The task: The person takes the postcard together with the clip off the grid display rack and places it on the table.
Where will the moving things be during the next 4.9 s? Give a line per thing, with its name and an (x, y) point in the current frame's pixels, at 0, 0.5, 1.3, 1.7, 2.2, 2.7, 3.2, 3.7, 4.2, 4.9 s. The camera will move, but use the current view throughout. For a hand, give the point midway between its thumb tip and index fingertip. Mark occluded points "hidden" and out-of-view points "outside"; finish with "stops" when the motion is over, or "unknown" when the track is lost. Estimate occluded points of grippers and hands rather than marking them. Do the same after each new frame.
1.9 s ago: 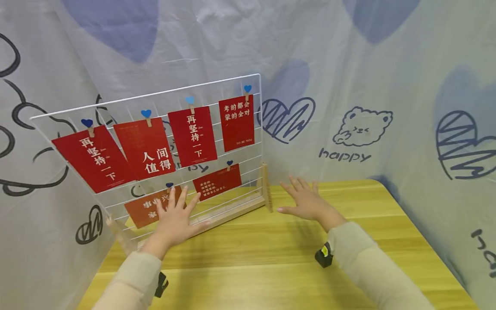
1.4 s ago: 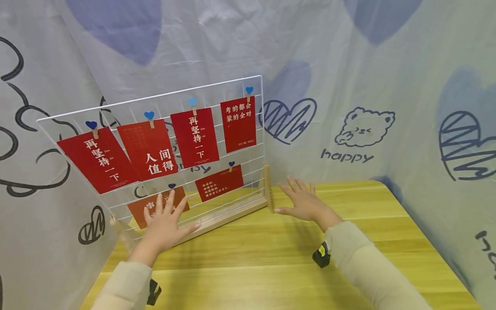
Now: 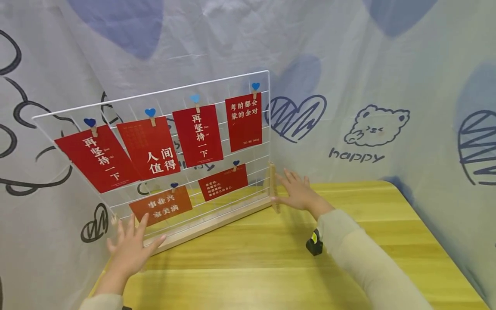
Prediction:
left hand: (159, 219) (145, 219) (138, 213) unknown
right hand: (270, 184) (266, 181) (265, 174) (262, 172) (260, 170) unknown

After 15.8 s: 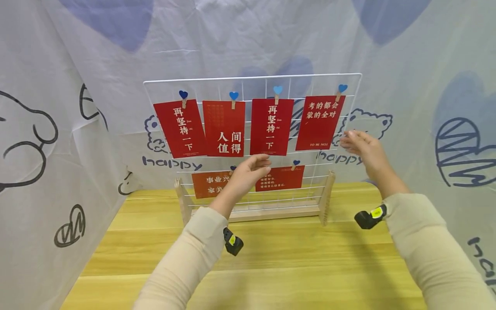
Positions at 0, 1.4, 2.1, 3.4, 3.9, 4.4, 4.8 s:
left hand: (268, 161) (284, 151) (287, 151) (293, 147) stops
right hand: (339, 134) (347, 89) (341, 82) (333, 90) stops

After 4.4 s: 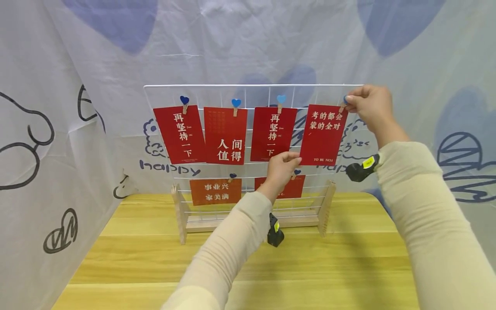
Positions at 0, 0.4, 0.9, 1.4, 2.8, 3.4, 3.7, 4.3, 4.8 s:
red postcard reading 考的都会 蒙的全对: (323, 135) (323, 135) (328, 134) (325, 140) (304, 176) (290, 187) (281, 194) (258, 204) (241, 217)
wooden clip with blue heart: (344, 103) (344, 103) (348, 100) (353, 103) (342, 140) (342, 164) (341, 177) (337, 197) (336, 213)
left hand: (297, 157) (297, 157) (301, 156) (298, 162) (279, 193) (267, 204) (260, 210) (240, 221) (225, 233)
right hand: (339, 100) (338, 102) (342, 98) (348, 101) (337, 136) (336, 161) (335, 172) (333, 193) (332, 206)

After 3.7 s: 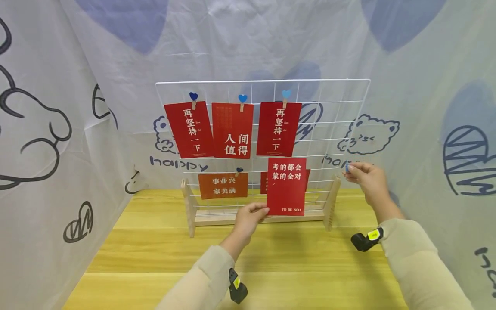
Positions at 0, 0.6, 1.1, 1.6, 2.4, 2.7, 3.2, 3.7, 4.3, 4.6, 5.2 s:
red postcard reading 考的都会 蒙的全对: (286, 187) (264, 197) (247, 209) (235, 220) (214, 237) (210, 244) (206, 251) (203, 255) (202, 258) stops
wooden clip with blue heart: (346, 171) (342, 193) (341, 208) (339, 217) (335, 235) (336, 240) (337, 245) (336, 249) (334, 252) stops
left hand: (266, 204) (247, 214) (232, 226) (221, 237) (203, 253) (198, 260) (195, 267) (192, 271) (191, 272) (189, 273) (187, 275)
right hand: (339, 166) (338, 189) (337, 202) (335, 210) (330, 227) (331, 231) (331, 237) (331, 242) (329, 244) stops

